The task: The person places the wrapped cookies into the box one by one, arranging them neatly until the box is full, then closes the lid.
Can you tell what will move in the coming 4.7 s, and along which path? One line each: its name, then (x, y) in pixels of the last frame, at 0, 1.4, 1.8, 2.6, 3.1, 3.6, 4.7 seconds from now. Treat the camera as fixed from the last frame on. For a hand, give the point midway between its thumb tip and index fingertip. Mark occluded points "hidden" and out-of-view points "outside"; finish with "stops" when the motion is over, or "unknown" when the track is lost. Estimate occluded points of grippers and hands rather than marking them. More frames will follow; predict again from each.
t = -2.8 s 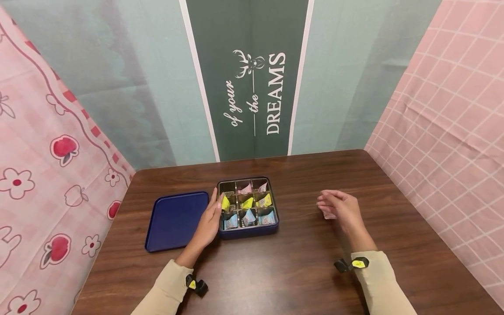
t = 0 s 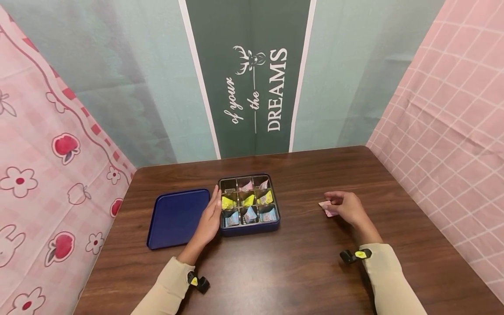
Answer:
pink wrapped cookie: (328, 208) (326, 208) (326, 201) (315, 199) (308, 198) (303, 195) (280, 187)
right hand: (332, 202) (336, 206) (336, 201) (325, 198) (316, 197) (312, 194) (288, 185)

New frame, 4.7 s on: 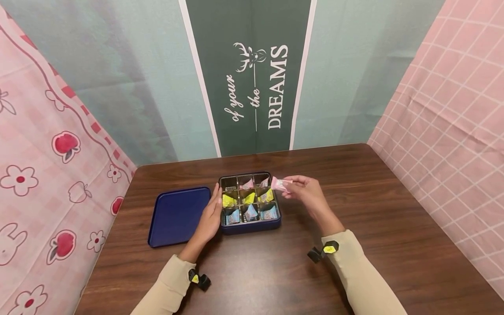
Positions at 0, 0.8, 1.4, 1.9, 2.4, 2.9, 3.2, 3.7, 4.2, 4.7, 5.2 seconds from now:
pink wrapped cookie: (281, 186) (265, 180) (250, 181) (244, 177) (240, 176) (233, 181) (231, 182) stops
right hand: (289, 183) (272, 177) (255, 177) (249, 174) (244, 174) (238, 177) (235, 179) (234, 180) (232, 181) (232, 181) (236, 179)

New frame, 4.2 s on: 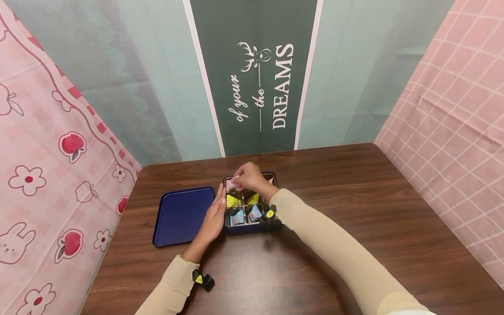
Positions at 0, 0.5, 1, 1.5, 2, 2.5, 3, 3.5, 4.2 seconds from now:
right hand: (237, 182) (237, 181) (240, 179) (247, 177) (237, 190) (208, 222) (208, 225) stops

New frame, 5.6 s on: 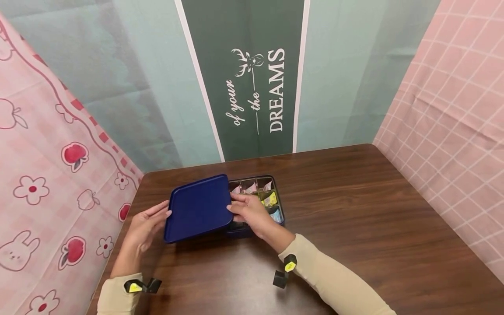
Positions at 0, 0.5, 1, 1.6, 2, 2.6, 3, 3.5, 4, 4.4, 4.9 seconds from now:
dark blue square tin lid: (199, 208) (215, 203) (231, 199) (241, 190) (243, 183) (244, 174) (244, 175) (244, 184) (246, 185) (248, 186) (251, 196)
left hand: (172, 207) (185, 207) (199, 202) (210, 192) (213, 184) (216, 181) (217, 185) (219, 188) (218, 189) (220, 194) (223, 207)
right hand: (232, 201) (248, 195) (266, 195) (278, 189) (281, 183) (283, 180) (283, 180) (281, 180) (283, 177) (285, 179) (286, 187)

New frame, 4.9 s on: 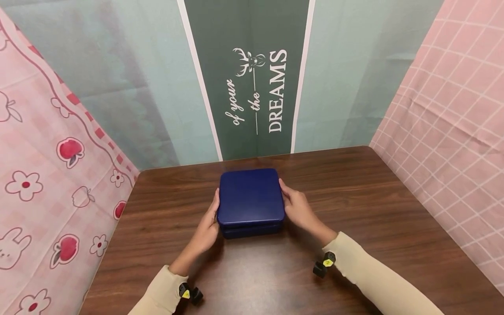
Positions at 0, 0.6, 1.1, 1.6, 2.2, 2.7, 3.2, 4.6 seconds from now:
right hand: (286, 188) (285, 193) (284, 193) (282, 193) (276, 173) (271, 176) (272, 175) (280, 187)

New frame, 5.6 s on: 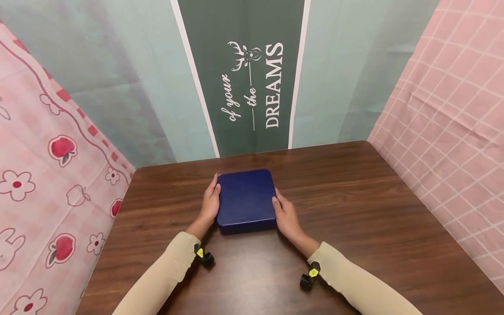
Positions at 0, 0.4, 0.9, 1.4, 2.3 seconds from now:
dark blue square tin lid: (247, 198) (247, 200) (255, 208) (265, 216) (269, 219)
dark blue square cookie tin: (247, 204) (248, 206) (256, 214) (265, 222) (269, 225)
left hand: (221, 179) (221, 182) (229, 188) (238, 194) (241, 210)
right hand: (280, 194) (281, 195) (290, 203) (302, 212) (300, 200)

